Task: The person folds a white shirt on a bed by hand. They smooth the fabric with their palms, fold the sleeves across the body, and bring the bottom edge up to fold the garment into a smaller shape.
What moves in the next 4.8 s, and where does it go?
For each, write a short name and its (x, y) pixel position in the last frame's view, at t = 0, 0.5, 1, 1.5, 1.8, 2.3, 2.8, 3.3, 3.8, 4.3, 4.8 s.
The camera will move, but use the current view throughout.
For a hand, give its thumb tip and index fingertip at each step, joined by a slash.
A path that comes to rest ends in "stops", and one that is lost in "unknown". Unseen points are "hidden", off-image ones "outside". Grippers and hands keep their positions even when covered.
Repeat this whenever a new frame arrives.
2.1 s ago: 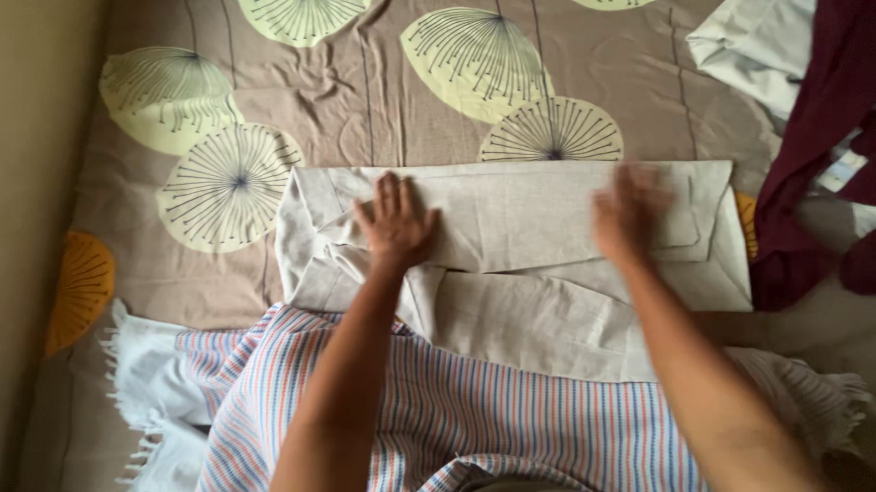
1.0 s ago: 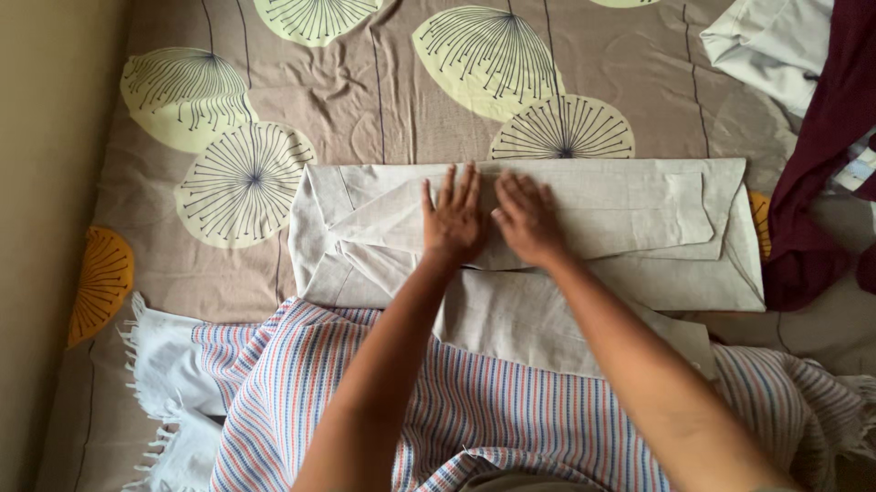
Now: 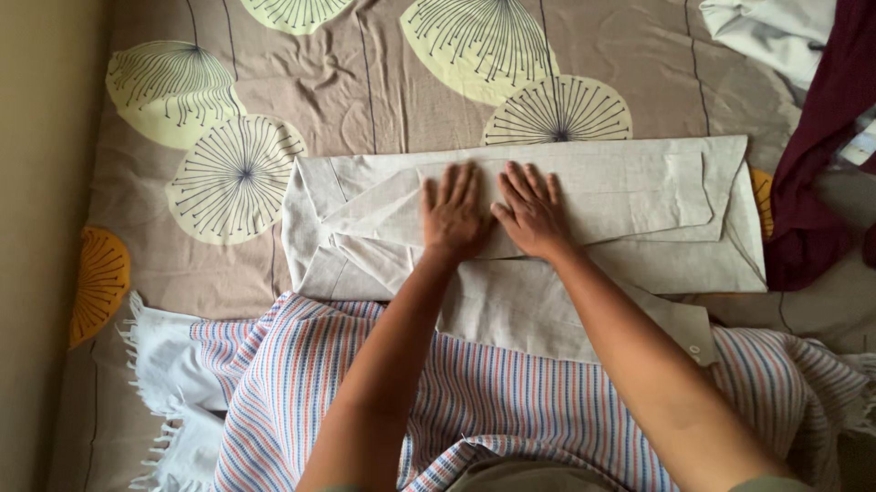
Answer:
left hand: (500, 207)/(477, 162) (409, 203)/(380, 169) (480, 217)/(458, 176) (437, 209)/(414, 173) (434, 205)/(415, 169) (429, 204)/(415, 170) (436, 204)/(416, 172) (431, 210)/(399, 176) (508, 228)/(478, 181) (361, 213)/(343, 180) (387, 225)/(378, 185)
right hand: (497, 208)/(506, 171) (628, 185)/(655, 154) (509, 221)/(526, 176) (609, 187)/(645, 160) (446, 242)/(462, 194) (517, 201)/(502, 192) (534, 197)/(549, 170) (582, 194)/(609, 154) (632, 194)/(666, 161) stops

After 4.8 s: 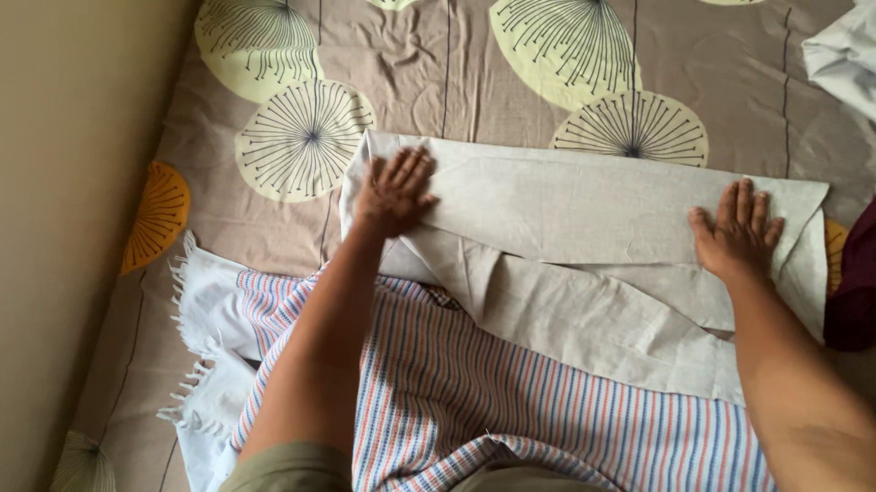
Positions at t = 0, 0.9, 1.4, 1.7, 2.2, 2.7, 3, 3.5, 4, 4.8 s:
white long-sleeved shirt: (578, 241) (578, 241) (566, 226) (581, 233) (579, 220) (571, 219) (577, 227) stops
left hand: (437, 199)/(435, 157) (491, 204)/(488, 162) (419, 179)/(401, 180) (409, 198)/(407, 191) (398, 189)/(395, 181) (433, 162)/(421, 136) (443, 167)/(422, 125) (432, 156)/(410, 120) (491, 217)/(486, 168) (502, 211)/(484, 160)
right hand: (694, 208)/(736, 179) (489, 205)/(498, 169) (493, 169)/(492, 155) (465, 173)/(468, 168) (477, 157)/(488, 153) (465, 182)/(466, 150) (450, 197)/(461, 160) (511, 196)/(522, 167) (591, 212)/(605, 176) (696, 231)/(733, 195)

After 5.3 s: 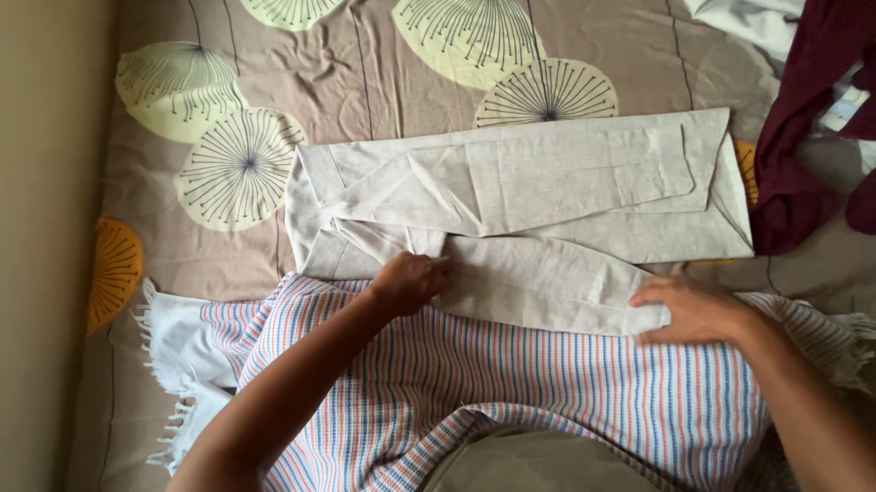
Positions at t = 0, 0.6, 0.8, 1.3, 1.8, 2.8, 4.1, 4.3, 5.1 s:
white long-sleeved shirt: (520, 208) (512, 212) (513, 208) (511, 202) (515, 203) (509, 201) (510, 191) (509, 188) (495, 176)
left hand: (433, 287)/(441, 283) (411, 250)/(420, 235) (410, 251)/(420, 238) (424, 173)/(426, 149) (411, 167)/(409, 167) (438, 189)/(434, 179) (389, 220)/(397, 208) (382, 234)/(391, 213) (404, 224)/(419, 197)
right hand: (640, 343)/(635, 304) (775, 297)/(756, 270) (779, 322)/(758, 289) (713, 134)/(721, 115) (703, 164)/(714, 137) (687, 173)/(691, 153) (458, 191)/(447, 180) (482, 222)/(477, 218) (483, 243)/(473, 237)

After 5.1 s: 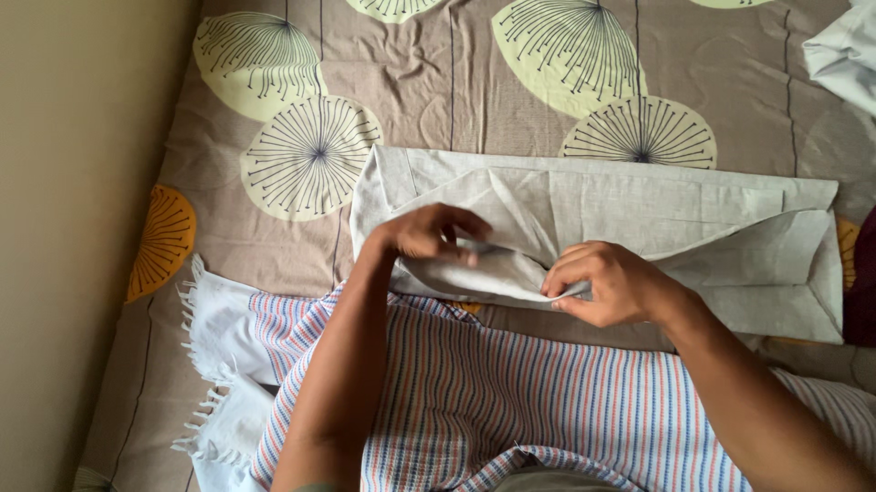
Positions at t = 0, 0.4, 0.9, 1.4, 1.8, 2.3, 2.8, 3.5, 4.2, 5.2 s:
left hand: (473, 264)/(489, 233) (494, 213)/(493, 214) (441, 213)/(436, 207) (419, 237)/(433, 234) (419, 246)/(425, 243) (525, 253)/(520, 218) (504, 246)/(487, 199) (500, 236)/(479, 183) (520, 233)/(504, 179) (448, 214)/(434, 199)
right hand: (561, 303)/(551, 294) (547, 251)/(547, 247) (521, 188)/(531, 185) (461, 315)/(483, 278) (484, 285)/(472, 279) (514, 253)/(533, 206) (548, 218)/(559, 186) (628, 223)/(651, 186) (691, 223)/(730, 189) (616, 203)/(617, 182)

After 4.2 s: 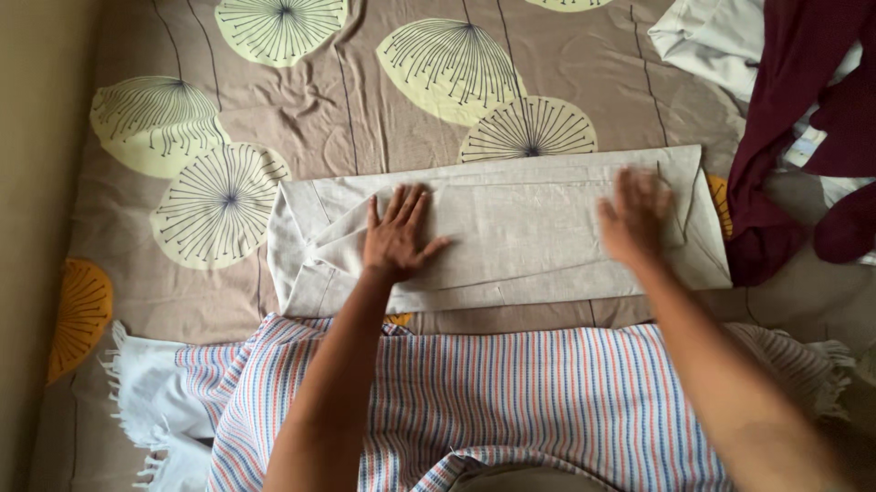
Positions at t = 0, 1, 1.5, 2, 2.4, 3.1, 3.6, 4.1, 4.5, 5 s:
left hand: (445, 238)/(423, 191) (375, 231)/(361, 220) (359, 244)/(349, 241) (371, 216)/(375, 184) (416, 247)/(395, 207) (470, 229)/(458, 189) (437, 238)/(418, 195) (436, 241)/(426, 199) (472, 237)/(450, 188) (419, 245)/(402, 204)
right hand: (599, 203)/(624, 167) (526, 196)/(523, 176) (453, 198)/(471, 193) (455, 214)/(457, 188) (495, 220)/(505, 186) (468, 225)/(472, 190) (604, 198)/(627, 166) (566, 207)/(581, 174) (544, 212)/(559, 177) (592, 215)/(609, 182)

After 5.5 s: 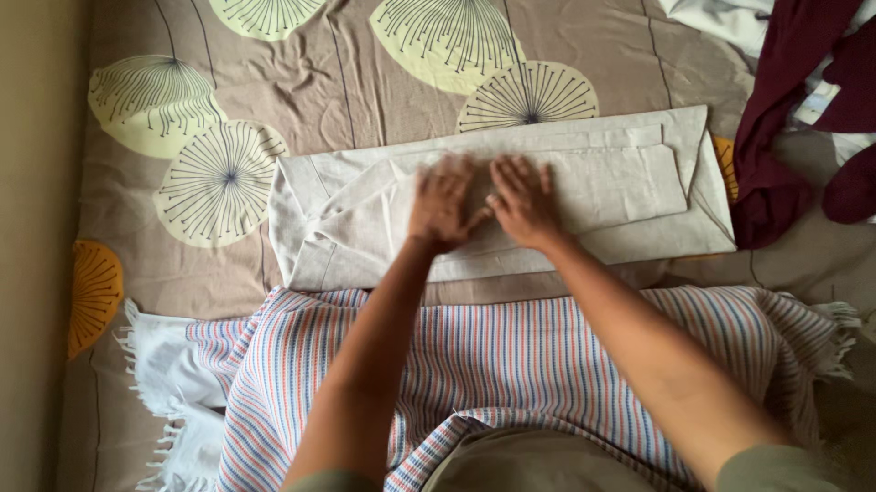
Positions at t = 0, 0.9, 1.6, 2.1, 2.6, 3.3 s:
left hand: (491, 209)/(475, 161) (428, 219)/(410, 178) (430, 218)/(413, 179) (493, 214)/(480, 173) (447, 214)/(429, 174) (438, 216)/(420, 180)
right hand: (493, 198)/(498, 165) (603, 179)/(624, 146) (600, 180)/(623, 147) (500, 203)/(506, 167) (591, 178)/(612, 144) (542, 186)/(571, 143)

